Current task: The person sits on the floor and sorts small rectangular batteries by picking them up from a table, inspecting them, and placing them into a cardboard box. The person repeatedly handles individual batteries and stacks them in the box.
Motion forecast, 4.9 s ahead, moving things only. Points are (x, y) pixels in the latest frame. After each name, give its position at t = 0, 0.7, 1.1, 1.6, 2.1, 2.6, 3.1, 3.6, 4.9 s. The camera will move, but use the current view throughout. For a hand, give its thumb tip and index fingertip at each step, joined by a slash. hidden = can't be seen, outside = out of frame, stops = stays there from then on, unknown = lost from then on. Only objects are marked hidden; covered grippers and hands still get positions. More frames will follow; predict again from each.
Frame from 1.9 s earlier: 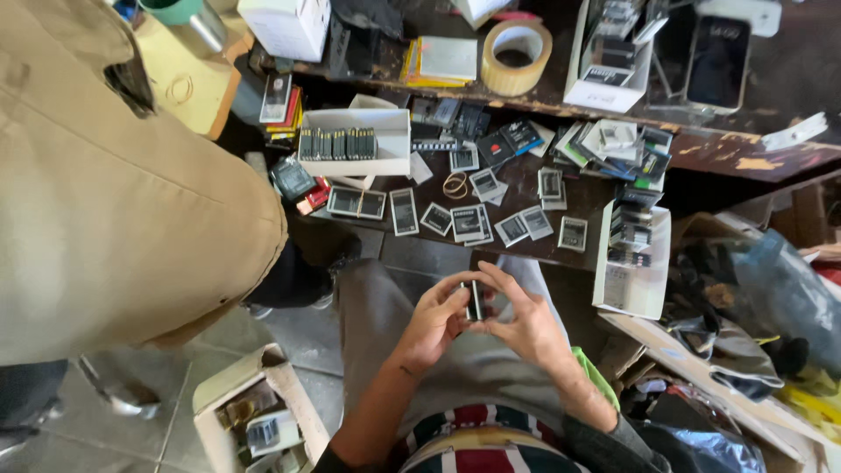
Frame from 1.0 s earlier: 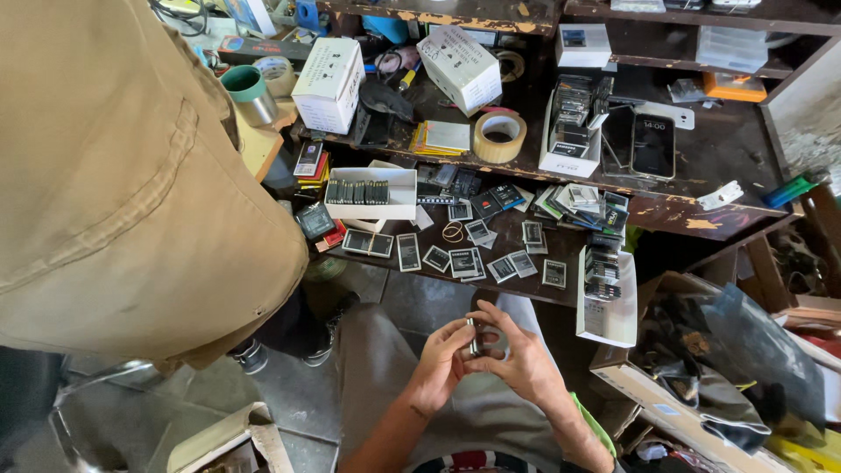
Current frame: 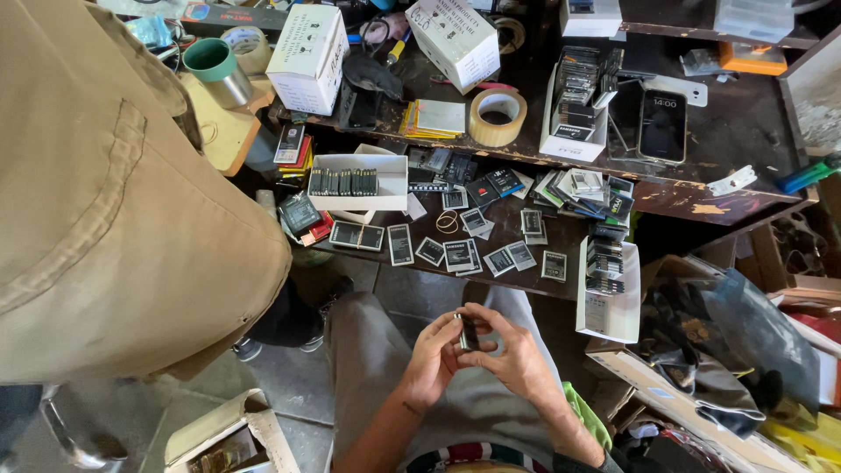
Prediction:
stack of small black batteries: (467, 331) (466, 333) (468, 333) (466, 333) (473, 335) (445, 308) (438, 307) (424, 314) (394, 315)
left hand: (461, 321)/(477, 317) (461, 322)/(474, 315) (464, 322)/(479, 317) (458, 319)/(463, 313) (475, 341)/(474, 329) (437, 304)/(443, 288) (426, 301)/(436, 283) (410, 300)/(429, 293) (370, 292)/(405, 292)
right hand: (461, 361)/(465, 306) (462, 361)/(469, 305) (464, 360)/(470, 304) (456, 366)/(464, 300) (474, 345)/(476, 302) (482, 321)/(487, 281) (498, 289)/(513, 245) (459, 285)/(448, 232) (466, 287)/(455, 242)

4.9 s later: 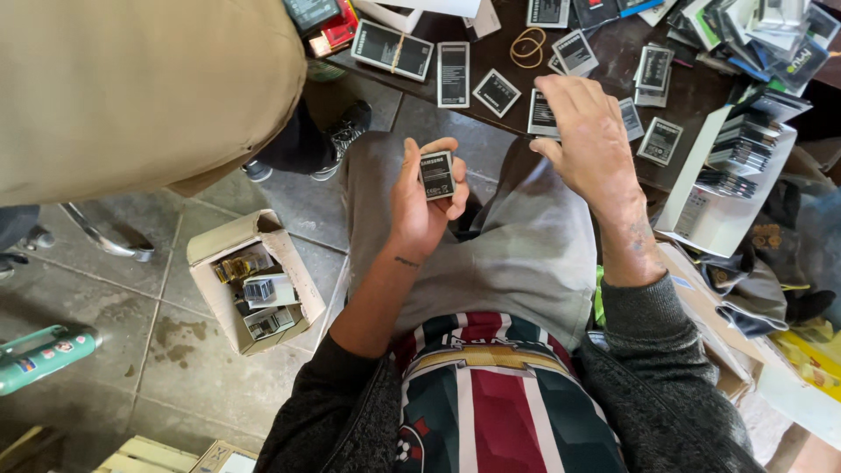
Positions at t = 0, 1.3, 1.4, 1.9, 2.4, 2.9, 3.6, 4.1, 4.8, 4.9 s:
stack of small black batteries: (436, 175) (438, 172) (444, 176) (454, 172) (453, 180) (461, 185) (461, 181) (463, 195) stops
pair of silver Samsung batteries: (573, 54) (573, 54) (572, 54) (580, 54) (485, 179) (488, 180) (492, 181) (496, 187) (502, 194) (501, 201)
small pile of silver-edged batteries: (654, 68) (654, 68) (654, 68) (654, 68) (654, 68) (654, 68) (654, 68) (597, 119) (512, 194) (511, 201)
left hand: (409, 140)/(455, 146) (420, 139)/(449, 143) (427, 143)/(457, 148) (450, 154)/(466, 142) (486, 180)/(482, 171) (496, 193)/(488, 194) (491, 174)/(483, 179) (485, 175)/(490, 188) (506, 194)/(498, 182) (503, 199)/(492, 184)
right hand: (534, 150)/(540, 81) (576, 65)/(603, 29) (561, 75)/(585, 36) (570, 74)/(584, 36) (487, 206)/(498, 129) (493, 208)/(492, 158) (604, 128)/(646, 78) unknown

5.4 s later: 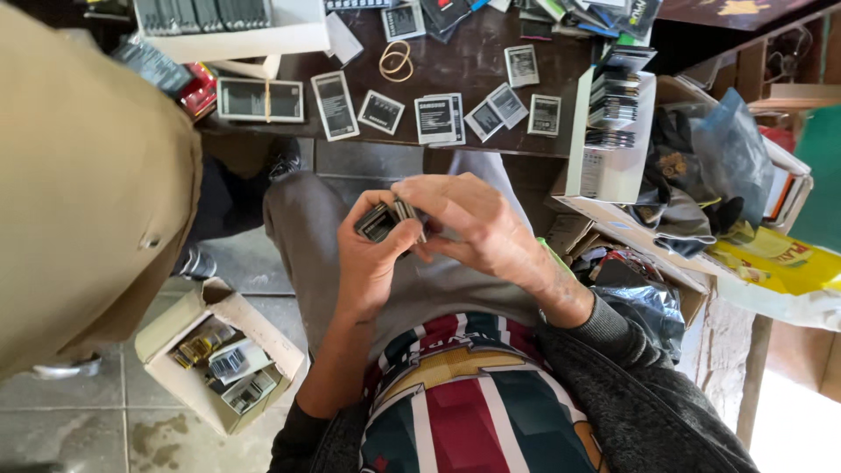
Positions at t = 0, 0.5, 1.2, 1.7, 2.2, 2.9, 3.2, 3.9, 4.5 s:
stack of small black batteries: (376, 222) (371, 218) (375, 223) (381, 220) (394, 164) (440, 24) (443, 29) (417, 165) (382, 201)
pair of silver Samsung batteries: (402, 215) (404, 206) (408, 211) (409, 210) (416, 148) (450, 44) (468, 51) (455, 55) (455, 55)
small pile of silver-edged batteries: (411, 217) (410, 210) (408, 214) (416, 210) (436, 147) (497, 48) (492, 51) stops
small silver and black battery: (522, 66) (515, 70) (415, 217) (428, 210) (456, 150) hidden hidden hidden (530, 71)
left hand: (421, 224)/(402, 210) (405, 212)/(395, 205) (411, 219)/(403, 207) (419, 212)/(411, 196) (424, 153)/(417, 143) (462, 43)/(454, 21) (464, 33)/(458, 27) (427, 173)/(430, 146) (381, 197)/(388, 175)
right hand: (412, 238)/(404, 191) (521, 94)/(514, 32) (420, 231)/(411, 185) (422, 231)/(417, 176) (448, 175)/(443, 104) (507, 74)/(500, 13) (497, 80)/(499, 23) (527, 95)/(520, 64) (439, 156)/(426, 103)

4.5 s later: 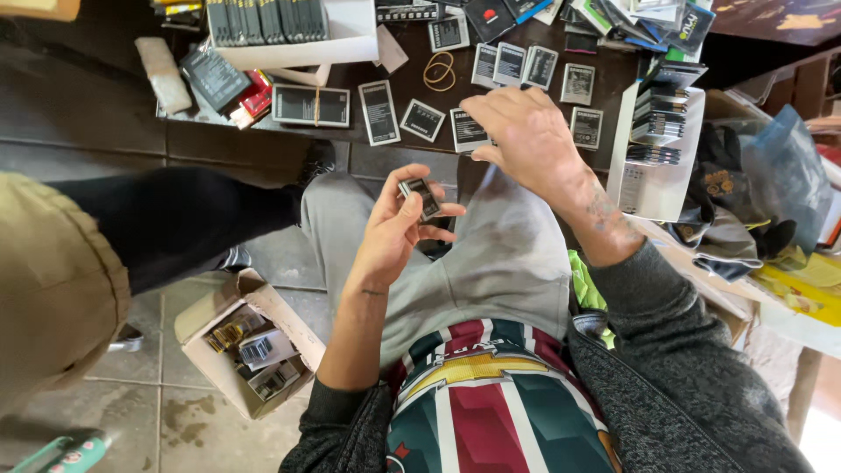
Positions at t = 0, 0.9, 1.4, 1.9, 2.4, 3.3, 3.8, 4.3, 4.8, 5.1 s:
stack of small black batteries: (419, 200) (408, 184) (414, 184) (419, 184) (469, 196) (481, 195) (481, 194) (463, 201) stops
small silver Samsung battery: (546, 113) (546, 113) (546, 113) (546, 113) (544, 114) (538, 119) (535, 124) (506, 202) (498, 203) (495, 205)
small silver Samsung battery: (523, 127) (523, 127) (523, 127) (523, 127) (523, 127) (523, 127) (520, 127) (488, 200) (485, 203) (481, 205)
larger white-edged Samsung battery: (469, 129) (472, 129) (544, 78) (451, 114) stops
left hand: (418, 196)/(426, 175) (423, 201)/(405, 160) (432, 201)/(417, 165) (435, 201)/(421, 167) (462, 201)/(480, 170) (482, 194)/(491, 180) (480, 192)/(492, 177) (488, 206)/(489, 179) (481, 202)/(492, 178) (492, 205)/(496, 177)
right hand: (476, 159)/(467, 107) (472, 167)/(459, 93) (528, 109)/(548, 34) (501, 144)/(506, 72) (526, 151)/(537, 87) (522, 145)/(536, 83) (519, 150)/(523, 95) (487, 236)/(496, 171) (469, 232)/(485, 174) (478, 231)/(499, 168)

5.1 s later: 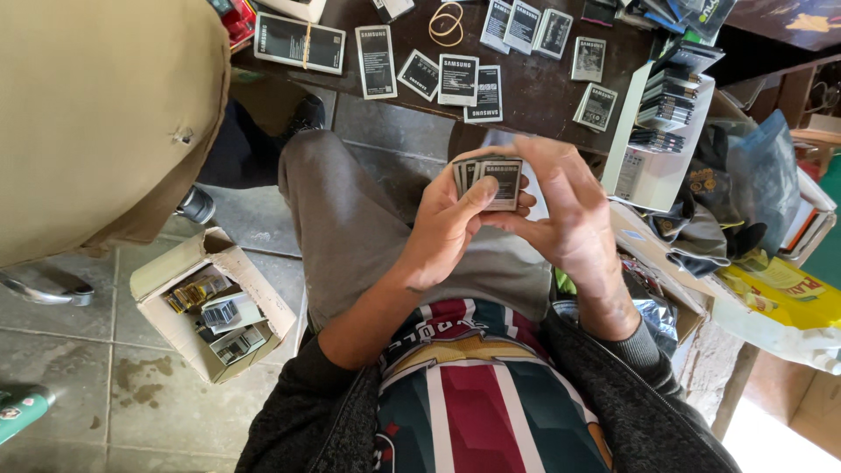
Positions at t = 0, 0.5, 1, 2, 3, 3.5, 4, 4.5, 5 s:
stack of small black batteries: (467, 180) (470, 178) (447, 174) (442, 175) (437, 172) (431, 174) (430, 171) (476, 165) (473, 187)
small silver Samsung battery: (499, 183) (515, 183) (550, 154) hidden (591, 54) stops
small silver Samsung battery: (484, 181) (506, 187) (486, 177) (484, 175) (538, 109) (538, 109) (529, 111) (509, 171) (502, 187)
thin stack of Samsung batteries: (595, 106) (595, 106) (595, 106) (595, 106) (595, 106) (579, 111) (541, 109) (512, 165) (509, 180)
left hand: (498, 182)/(504, 152) (484, 176)/(494, 152) (477, 173)/(470, 154) (472, 179)/(465, 155) (465, 171)/(456, 154) (459, 172)/(451, 155) (457, 171)/(448, 153) (512, 174)/(506, 165) (516, 196)/(499, 197)
right hand: (480, 208)/(514, 141) (502, 203)/(539, 140) (540, 170)/(576, 114) unknown

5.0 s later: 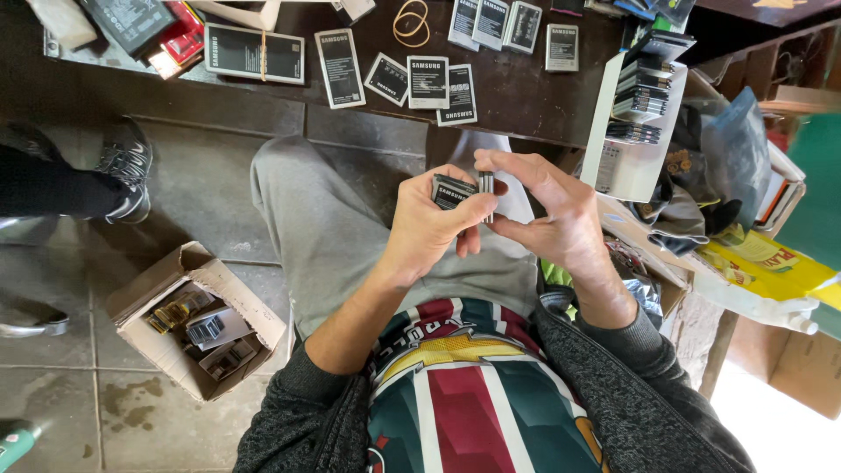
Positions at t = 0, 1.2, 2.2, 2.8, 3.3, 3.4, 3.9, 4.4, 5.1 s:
stack of small black batteries: (452, 194) (455, 195) (409, 197) (407, 198) (460, 174) (497, 160) (506, 120) (515, 84) (515, 84)
pair of silver Samsung batteries: (477, 24) (477, 24) (477, 24) (477, 24) (477, 24) (477, 24) (477, 24) (479, 53) (483, 102)
small silver Samsung battery: (481, 194) (519, 182) (555, 49) (555, 48) (566, 43) stops
thin stack of Samsung batteries: (488, 193) (511, 181) (570, 45) (573, 44) (587, 89) (602, 106) (579, 99) (600, 85) (558, 103)
left hand: (497, 202)/(479, 203) (492, 191)/(480, 191) (439, 179)/(432, 191) (438, 181)/(431, 191) (472, 178)/(471, 177) (505, 167)/(504, 162) (533, 73)/(510, 49) (484, 12)/outside (477, 88)/(499, 60)
right hand: (474, 209)/(486, 155) (490, 217)/(527, 137) (573, 77)/(568, 11) (572, 76)/(571, 4) (561, 130)/(594, 44) (572, 140)/(617, 53) (558, 130)/(585, 45) (572, 112)/outside (555, 109)/(561, 36)

